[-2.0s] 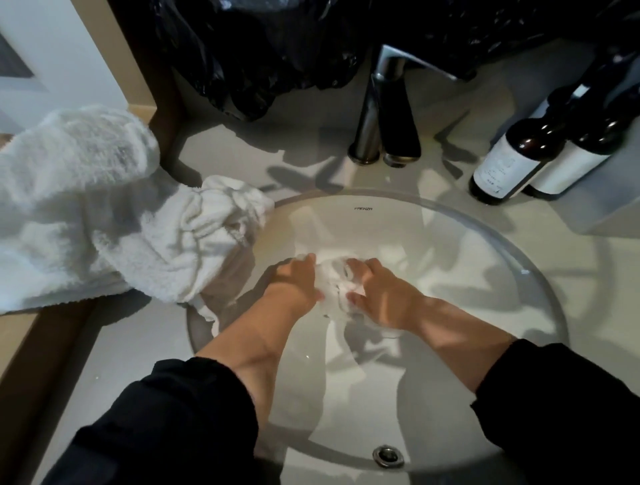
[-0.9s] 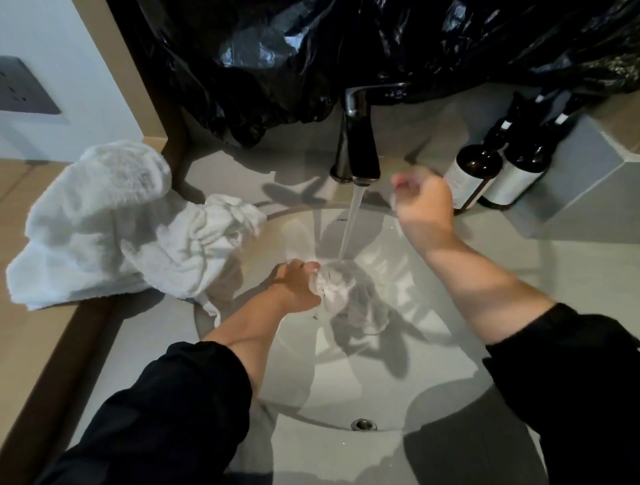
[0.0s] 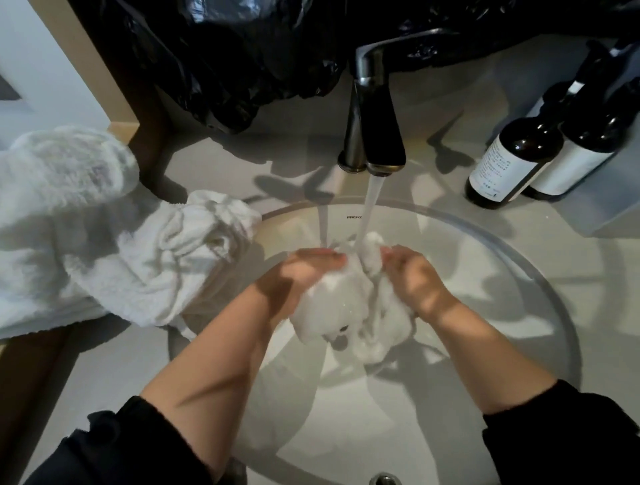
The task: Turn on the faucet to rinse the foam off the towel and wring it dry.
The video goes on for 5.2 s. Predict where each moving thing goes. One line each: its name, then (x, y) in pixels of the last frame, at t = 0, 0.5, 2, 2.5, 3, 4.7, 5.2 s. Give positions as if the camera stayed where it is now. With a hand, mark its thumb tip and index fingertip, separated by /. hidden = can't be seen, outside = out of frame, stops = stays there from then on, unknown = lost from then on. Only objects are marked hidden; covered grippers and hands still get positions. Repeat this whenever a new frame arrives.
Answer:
small wet white towel: (352, 302) (353, 333) (353, 305) (353, 293) (347, 283) (360, 291) (341, 302)
left hand: (350, 259)/(350, 264) (329, 368)/(341, 306) (339, 285)/(328, 282) (341, 236)/(353, 248) (339, 231)/(347, 241) (338, 226)/(335, 226) unknown
right hand: (376, 244)/(379, 267) (378, 377)/(357, 296) (376, 293)/(372, 283) (384, 226)/(386, 249) (367, 229)/(360, 245) (392, 213)/(386, 240) (364, 226)/(357, 243)

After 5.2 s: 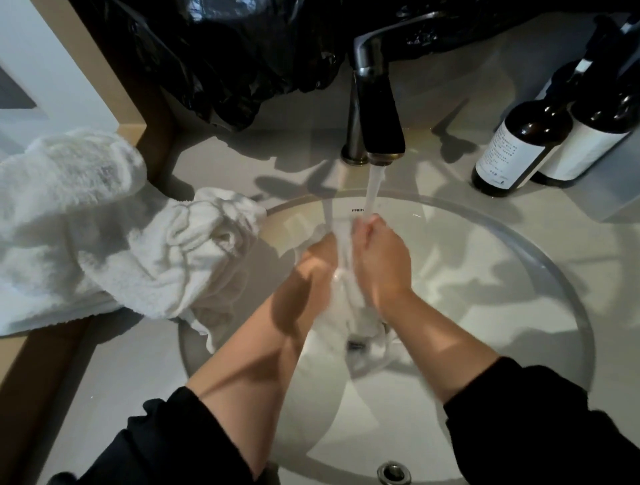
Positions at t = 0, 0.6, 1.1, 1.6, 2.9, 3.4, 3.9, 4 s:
small wet white towel: (348, 295) (349, 290) (359, 295) (364, 281) (355, 262) (355, 263) (366, 263) (371, 263)
right hand: (369, 219)/(362, 236) (369, 218)/(366, 234) (372, 308)/(392, 259) (381, 210)/(379, 226) (386, 206)/(363, 223) (383, 213)/(383, 225) (399, 220)/(389, 239) (400, 211)/(389, 230)

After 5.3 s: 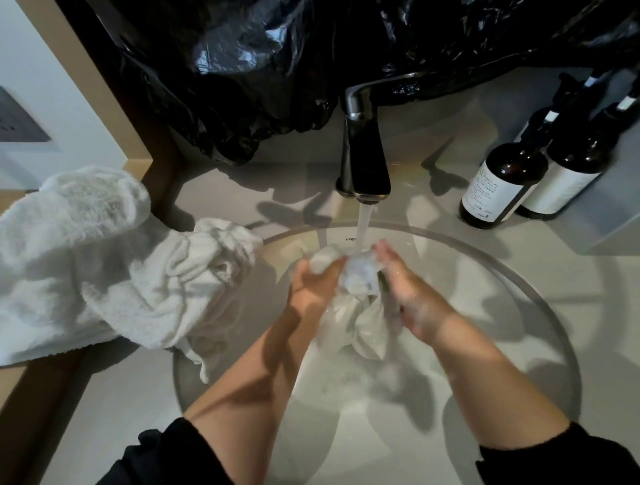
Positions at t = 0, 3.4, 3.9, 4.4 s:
small wet white towel: (360, 300) (369, 302) (344, 284) (364, 295)
left hand: (348, 259)/(324, 269) (363, 244)/(337, 250) (326, 252)/(330, 261) (346, 256)/(352, 260)
right hand: (379, 232)/(358, 253) (370, 248)/(368, 278) unknown

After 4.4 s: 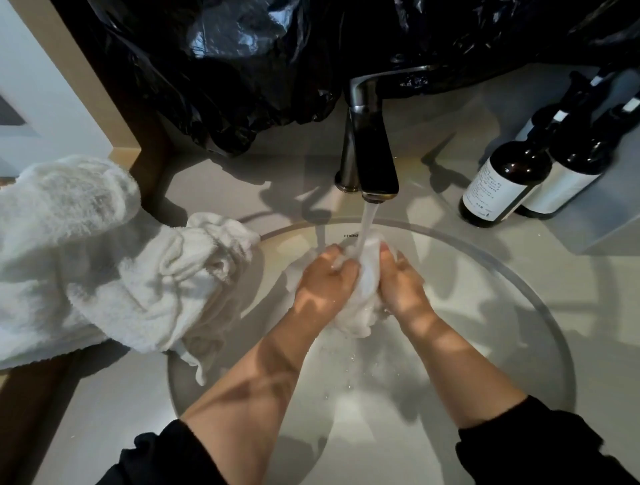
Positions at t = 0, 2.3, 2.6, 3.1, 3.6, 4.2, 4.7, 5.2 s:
small wet white towel: (362, 292) (467, 257) (414, 308) (399, 318) (417, 256) (316, 300) (299, 316) (316, 300)
left hand: (345, 253)/(351, 257) (383, 300)/(372, 292) (391, 300)/(402, 266) (439, 290)/(416, 235) (456, 361)/(406, 265) (318, 307)/(328, 297) (322, 329)/(324, 324) (324, 292)/(326, 292)
right hand: (383, 241)/(374, 253) outside/(618, 173) (465, 334)/(471, 277) (454, 266)/(455, 247) (437, 183)/(437, 118) (426, 216)/(376, 229) (342, 228)/(333, 241) (414, 251)/(350, 253)

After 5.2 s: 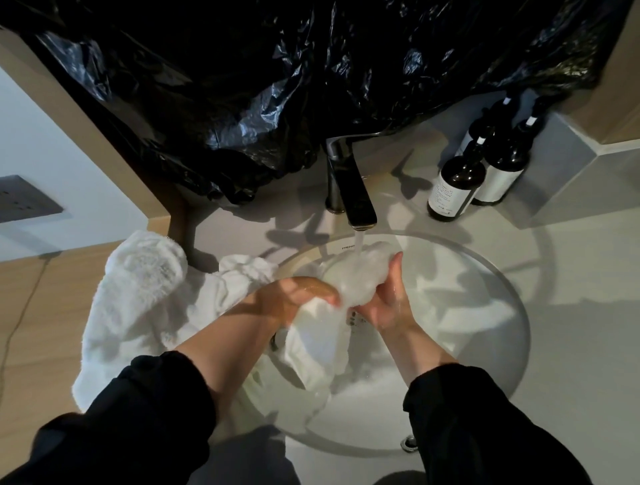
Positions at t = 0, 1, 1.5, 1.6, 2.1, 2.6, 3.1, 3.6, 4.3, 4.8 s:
small wet white towel: (332, 305) (326, 300) (315, 305) (314, 305) (344, 277) (372, 290) (386, 277) (416, 289) (421, 302) (399, 308)
left hand: (338, 298)/(339, 298) (345, 252)/(347, 266) (328, 272)/(326, 288) (326, 273)/(326, 293) (346, 252)/(348, 260) (372, 256)/(367, 268) (371, 244)/(366, 262) (340, 245)/(394, 262) (378, 244)/(393, 251) (394, 260)/(387, 268)
right hand: (399, 253)/(350, 262) (352, 248)/(339, 251) (373, 236)/(339, 251) (362, 237)/(338, 251) (416, 229)/(378, 239) (386, 282)/(389, 297) (401, 278)/(400, 282) (417, 297)/(400, 287) (403, 274)/(384, 295) (391, 315)/(383, 313)

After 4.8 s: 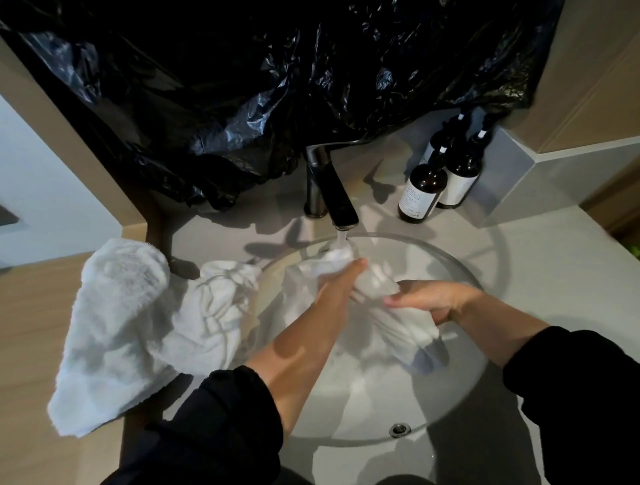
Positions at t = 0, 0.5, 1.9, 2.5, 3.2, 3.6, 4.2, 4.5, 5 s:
small wet white towel: (380, 303) (376, 303) (385, 297) (372, 292) (357, 296) (356, 302) (358, 291) (359, 293) (343, 299)
left hand: (373, 258)/(366, 267) (324, 252)/(348, 259) (333, 271)/(343, 279) (348, 258)/(358, 268) (327, 254)/(347, 270) (357, 285)/(350, 282) (332, 261)/(345, 273) (334, 260)/(345, 269) (330, 262)/(332, 266)
right hand: (376, 307)/(365, 309) (388, 321)/(380, 316) (400, 300)/(380, 293) (366, 267)/(349, 265) (341, 249)/(355, 266) (347, 252)/(353, 275) (341, 262)/(355, 265) (336, 251)/(344, 250) (382, 272)/(348, 292)

